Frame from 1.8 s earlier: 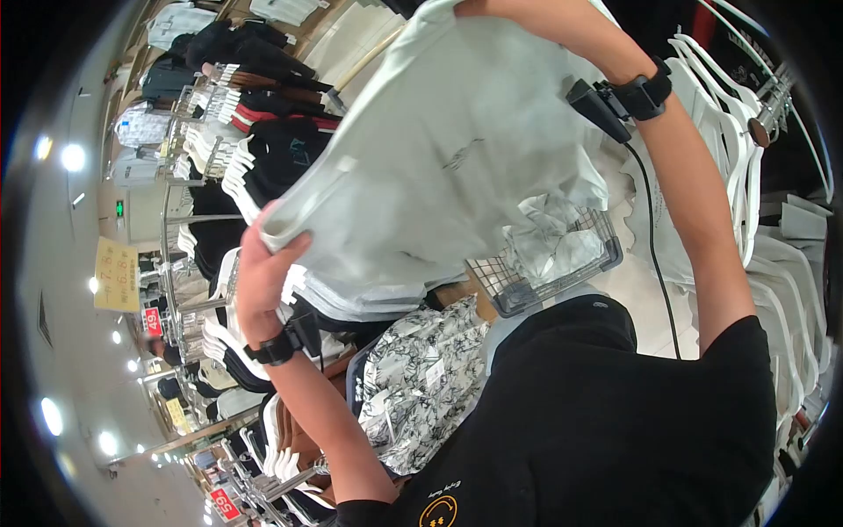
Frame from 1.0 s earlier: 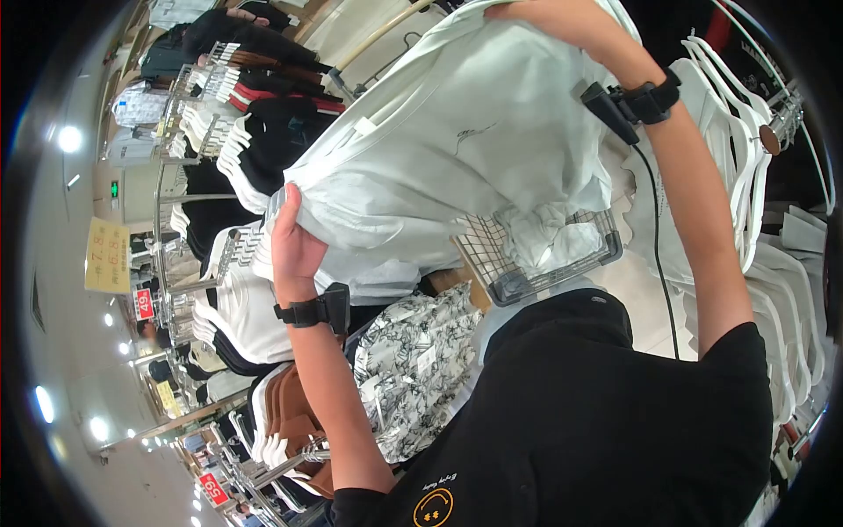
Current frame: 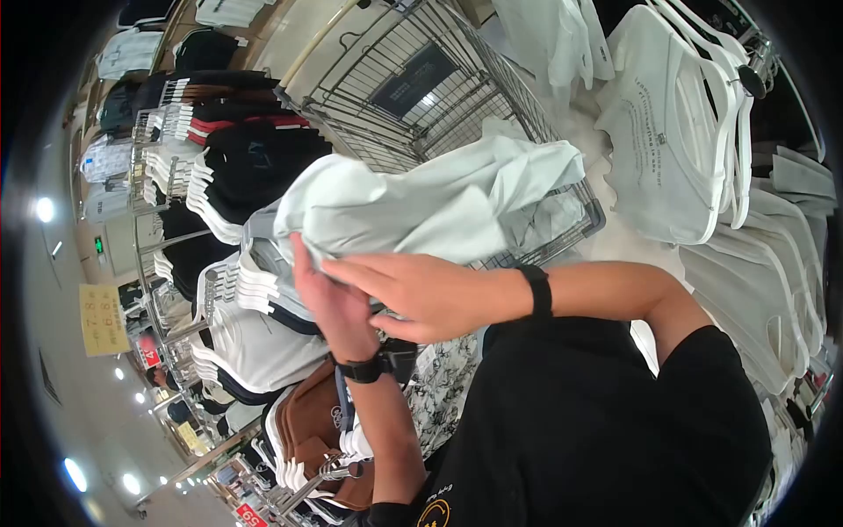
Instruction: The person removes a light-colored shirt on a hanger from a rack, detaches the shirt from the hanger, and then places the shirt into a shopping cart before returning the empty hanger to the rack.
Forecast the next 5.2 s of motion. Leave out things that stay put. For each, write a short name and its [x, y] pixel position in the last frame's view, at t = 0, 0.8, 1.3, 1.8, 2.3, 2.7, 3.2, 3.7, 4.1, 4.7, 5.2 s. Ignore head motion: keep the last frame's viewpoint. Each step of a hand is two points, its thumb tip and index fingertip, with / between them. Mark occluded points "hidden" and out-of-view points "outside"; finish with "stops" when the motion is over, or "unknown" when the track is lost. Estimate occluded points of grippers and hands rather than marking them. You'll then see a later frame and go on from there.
pale green T-shirt: [421, 204] [320, 318] [403, 247] [400, 236] [479, 230] [471, 225] [419, 237] [376, 241] [370, 245] [415, 242] [515, 244]
left hand: [299, 235]/[326, 208] [238, 296]/[225, 271] [288, 265]/[282, 252] [270, 256]/[272, 243] [417, 228]/[438, 220] [428, 224]/[454, 215] [373, 233]/[398, 214] [330, 247]/[348, 220] [320, 263]/[338, 231] [460, 262]/[462, 251] [512, 302]/[519, 263]
right hand: [384, 311]/[336, 258] [429, 282]/[408, 262] [492, 215]/[483, 217] [509, 183]/[486, 200] [453, 198]/[433, 221] [455, 332]/[443, 317] [470, 319]/[482, 311] [481, 303]/[500, 291] [481, 315]/[490, 302] [471, 295]/[456, 268] [538, 277]/[520, 252]

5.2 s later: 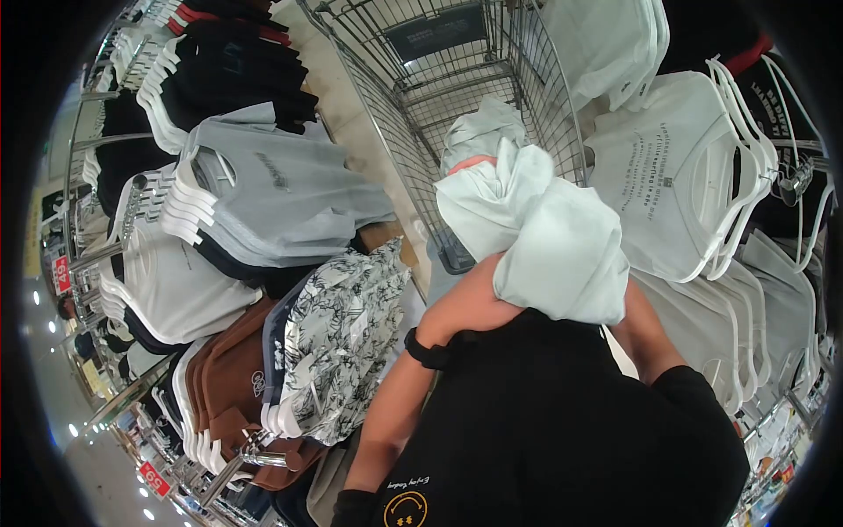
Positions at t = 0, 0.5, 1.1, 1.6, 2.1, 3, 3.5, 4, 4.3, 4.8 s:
pale green T-shirt: [540, 237] [492, 246] [433, 234] [468, 218] [480, 211] [528, 214] [578, 263] [509, 332] [505, 333] [581, 277]
left hand: [539, 301]/[555, 260] [408, 237]/[444, 219] [362, 228]/[400, 200] [436, 212]/[451, 195] [462, 213]/[470, 211] [410, 217]/[421, 212] [394, 246]/[405, 245] [397, 302]/[405, 308] [389, 315]/[389, 310] [454, 264]/[465, 258]
right hand: [546, 277]/[528, 246] [483, 247]/[471, 218] [508, 217]/[496, 188] [482, 212]/[470, 195] [475, 229]/[469, 218] [602, 178]/[600, 189] [682, 270]/[667, 257] [624, 325]/[611, 318] [631, 322]/[621, 319] [652, 271]/[639, 270]

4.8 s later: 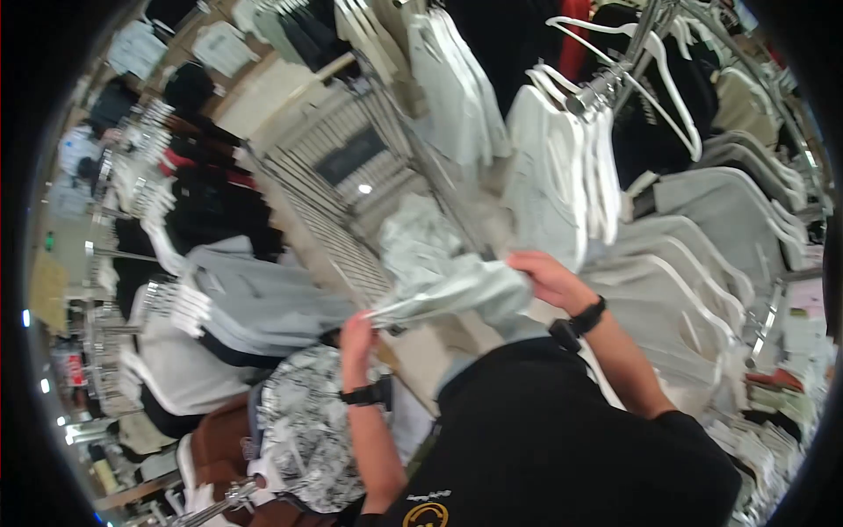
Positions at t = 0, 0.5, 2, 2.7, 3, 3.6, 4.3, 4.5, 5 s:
pale green T-shirt: [461, 292] [450, 228] [380, 274] [393, 267] [389, 267] [365, 279] [333, 225] [288, 204] [373, 253]
left hand: [369, 317]/[377, 311] [340, 265]/[345, 257] [351, 269]/[356, 250] [361, 260]/[365, 248] [356, 266]/[359, 252] [326, 281]/[329, 276] [262, 231]/[263, 218] [218, 232]/[212, 214] [330, 297]/[334, 282]
right hand: [510, 258]/[499, 263] [514, 208]/[514, 219] [388, 228]/[386, 237] [421, 260]/[426, 253] [415, 281]/[415, 271] [424, 282]/[399, 255] [377, 161]/[380, 130] [343, 128]/[345, 94] [431, 258]/[432, 229]

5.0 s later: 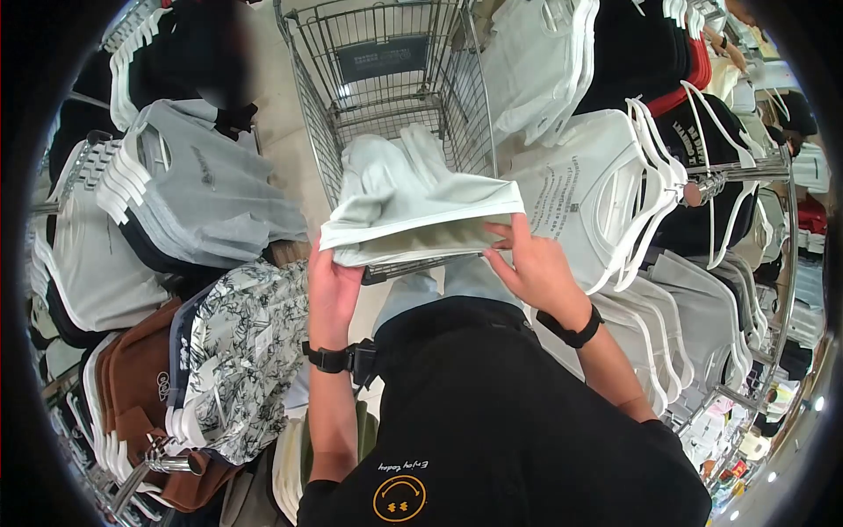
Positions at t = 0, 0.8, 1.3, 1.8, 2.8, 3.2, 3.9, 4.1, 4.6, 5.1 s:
pale green T-shirt: [419, 204] [419, 207] [446, 231] [430, 246] [453, 245] [454, 245] [447, 243] [445, 237] [445, 200] [409, 210]
left hand: [329, 233]/[339, 213] [327, 164]/[341, 141] [376, 240]/[388, 235] [356, 211]/[388, 199] [393, 223]/[399, 213] [395, 224]/[401, 215] [398, 225]/[390, 228] [392, 231]/[378, 234] [339, 168]/[342, 153] [314, 220]/[344, 201]
right hand: [495, 246]/[510, 215] [495, 235]/[492, 224] [531, 165]/[521, 177] [488, 241]/[483, 247] [510, 224]/[500, 225] [509, 221]/[503, 223] [494, 229]/[500, 221] [509, 219]/[513, 206] [575, 169]/[561, 144] [503, 292]/[487, 278]

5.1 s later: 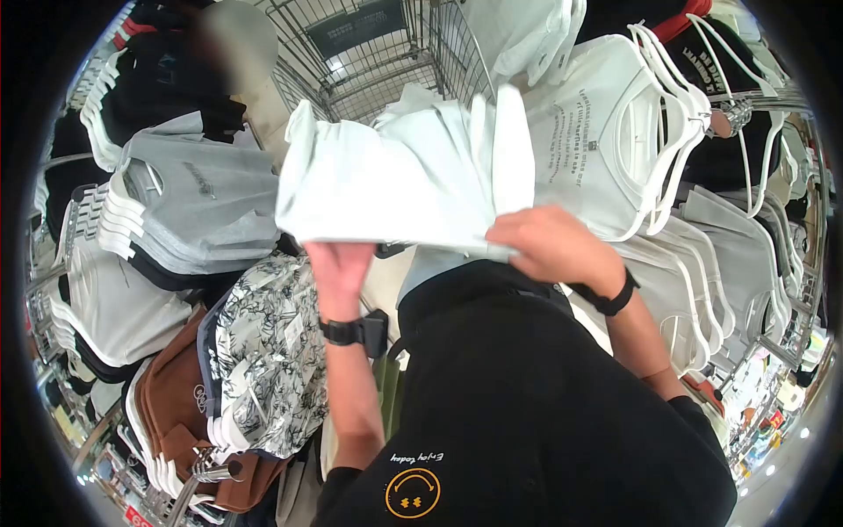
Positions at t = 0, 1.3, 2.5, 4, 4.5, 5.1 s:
pale green T-shirt: [402, 178] [495, 285] [430, 257] [448, 174] [455, 165] [456, 170]
left hand: [306, 209]/[334, 181] [450, 281]/[433, 230] [309, 244]/[339, 207] [346, 124]/[355, 115] [346, 135]/[358, 125] [380, 132]/[389, 126]
right hand: [522, 252]/[501, 239] [546, 374]/[535, 363] [549, 253]/[545, 251] [538, 222]/[541, 213] [532, 231]/[534, 217] [695, 199]/[703, 191]

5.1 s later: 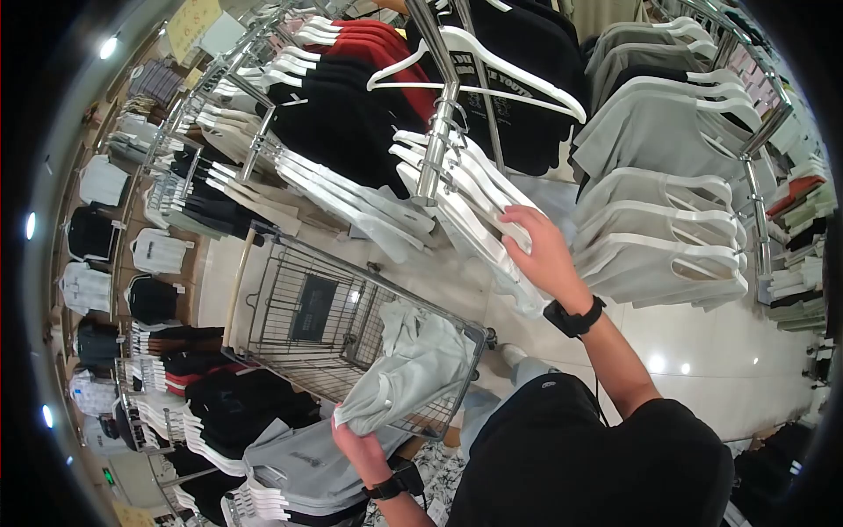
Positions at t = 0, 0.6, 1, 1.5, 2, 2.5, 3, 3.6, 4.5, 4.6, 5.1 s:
pale green T-shirt: [395, 389] [401, 382] [396, 383] [399, 374] [396, 371] [391, 386] [365, 405] [356, 416] [397, 402] stops
white plastic hanger: [474, 61] [461, 56] [451, 52] [569, 126] [610, 177] [439, 408] [402, 420] [413, 408] [397, 395] [410, 399] [398, 419]
left hand: [339, 411]/[344, 401] [351, 414]/[338, 416] [347, 411]/[339, 406] [353, 395]/[347, 389] [344, 391]/[339, 386] [349, 414]/[340, 407] [377, 419]/[363, 405] [407, 423]/[393, 400] [376, 433]/[362, 424] [392, 432]/[375, 420] [376, 453]/[365, 444]
right hand: [513, 236]/[511, 218] [537, 98]/[545, 77] [508, 111]/[509, 114] [579, 206]/[574, 199] [654, 254]/[651, 268] [460, 411]/[463, 399] [413, 431]/[418, 417] [423, 422]/[419, 413] [433, 369]/[431, 362] [418, 380]/[416, 369] [450, 329]/[438, 330]

